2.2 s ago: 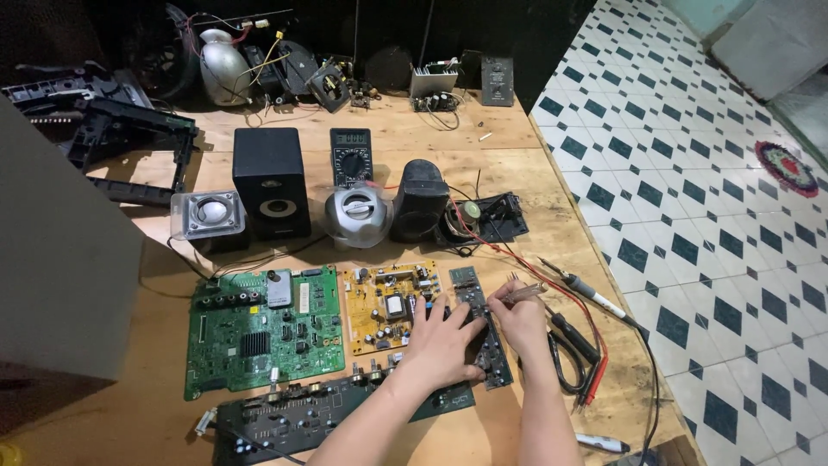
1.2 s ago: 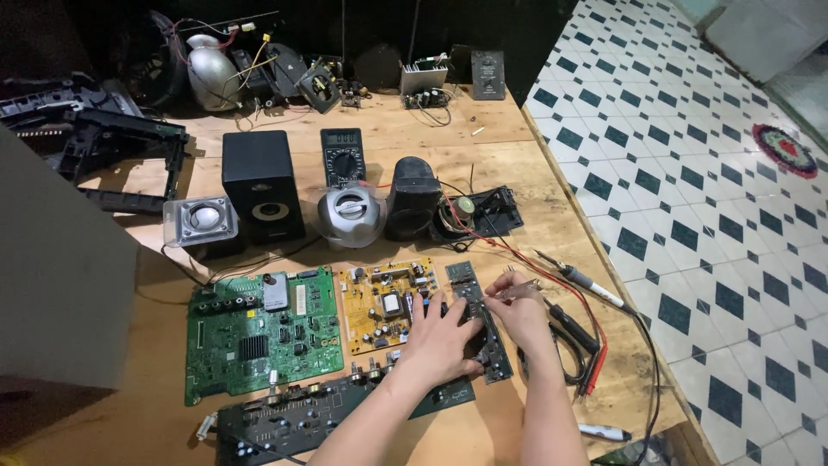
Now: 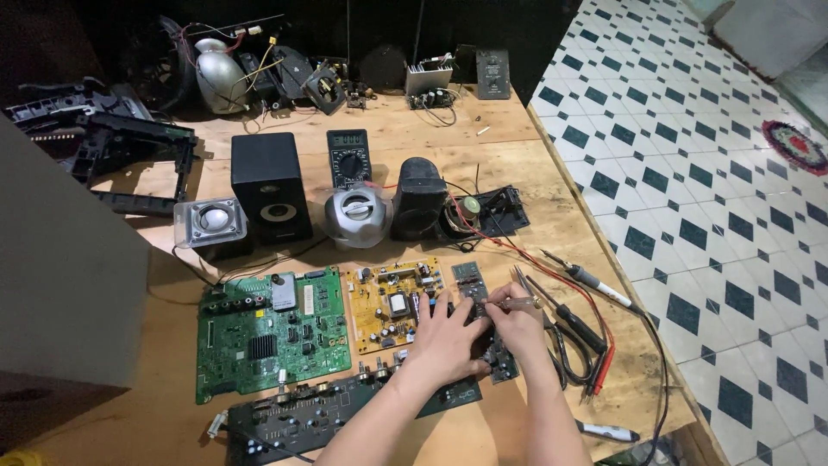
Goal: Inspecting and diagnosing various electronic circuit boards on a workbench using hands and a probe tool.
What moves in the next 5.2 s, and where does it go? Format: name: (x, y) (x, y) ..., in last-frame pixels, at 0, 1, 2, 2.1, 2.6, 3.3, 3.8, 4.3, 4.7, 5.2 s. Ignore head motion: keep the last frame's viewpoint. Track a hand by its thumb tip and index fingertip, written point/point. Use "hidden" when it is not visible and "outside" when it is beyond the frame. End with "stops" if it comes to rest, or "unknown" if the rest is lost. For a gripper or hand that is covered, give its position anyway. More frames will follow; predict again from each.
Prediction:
left hand: (487, 369)/(485, 321) (507, 407)/(501, 359) (512, 424)/(506, 368) (511, 424)/(505, 369) (512, 425)/(507, 368) (512, 425)/(508, 366) (512, 425)/(508, 369) (511, 426)/(509, 367) (474, 342)/(466, 331) (471, 333)/(464, 323)

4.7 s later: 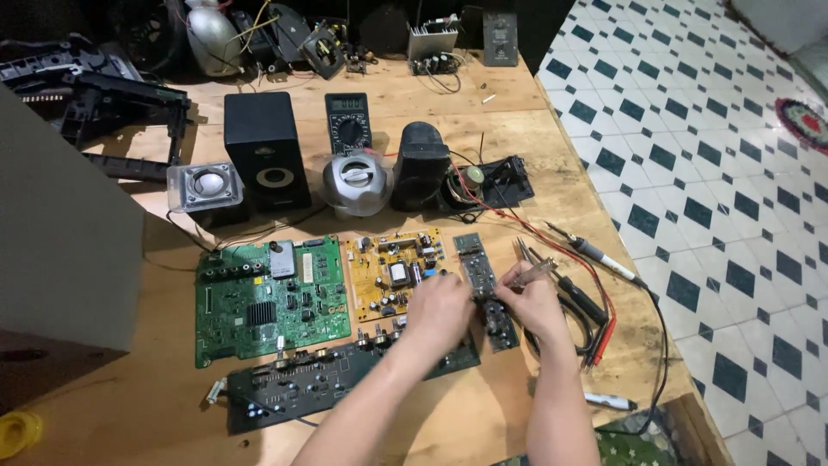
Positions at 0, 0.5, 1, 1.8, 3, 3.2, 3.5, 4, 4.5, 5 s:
clear-handled tester screwdriver probe: (527, 277) (530, 273) (533, 272) (534, 273) (541, 275) (541, 274) (529, 276) (536, 283) (550, 298) (553, 299)
left hand: (474, 312)/(466, 302) (471, 303)/(464, 293) (495, 328)/(478, 328) (494, 325)/(479, 327) (470, 324)/(477, 329) (475, 321)/(479, 326) (472, 327)/(478, 330) (470, 331)/(480, 328) (477, 326)/(476, 334) (480, 322)/(476, 334)
right hand: (495, 288)/(504, 283) (496, 290)/(504, 282) (498, 290)/(506, 281) (499, 290)/(508, 282) (506, 286)/(516, 290) (511, 287)/(515, 294) (507, 289)/(511, 291) (505, 292)/(507, 296) (515, 305)/(517, 308) (518, 302)/(524, 306)

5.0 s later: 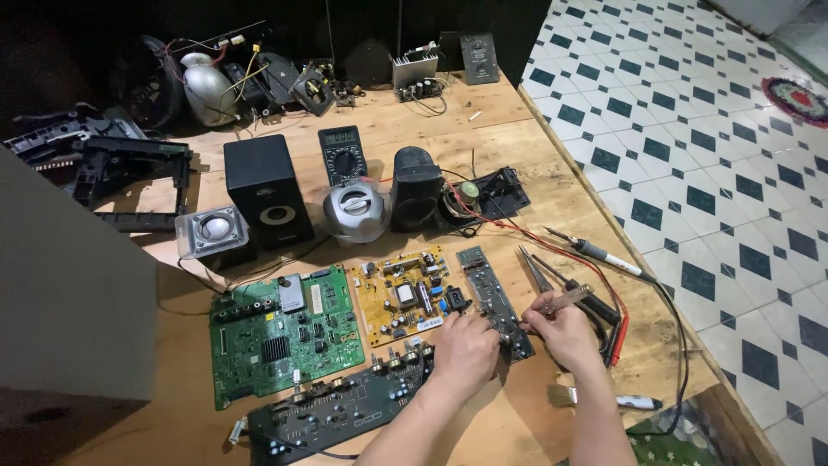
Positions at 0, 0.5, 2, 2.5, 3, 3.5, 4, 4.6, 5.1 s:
right hand: (526, 310)/(532, 312) (526, 312)/(532, 313) (530, 321)/(538, 315) (527, 319)/(536, 314) (522, 322)/(531, 319) (522, 326)/(528, 322) (523, 323)/(532, 322) (519, 329)/(528, 329) (527, 327)/(532, 330)

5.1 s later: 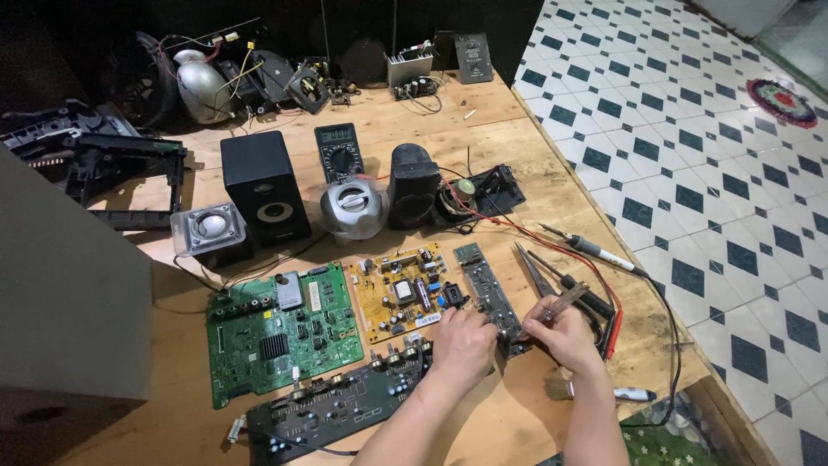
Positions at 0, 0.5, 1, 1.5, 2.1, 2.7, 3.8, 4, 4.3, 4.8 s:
clear-handled tester screwdriver probe: (559, 306) (556, 306) (560, 313) (565, 353) (573, 356) (562, 362) stops
right hand: (525, 321)/(529, 324) (520, 324)/(527, 327) (520, 330)/(527, 328) (526, 345)/(527, 344) (530, 345)/(531, 344) (526, 348)/(528, 347) stops

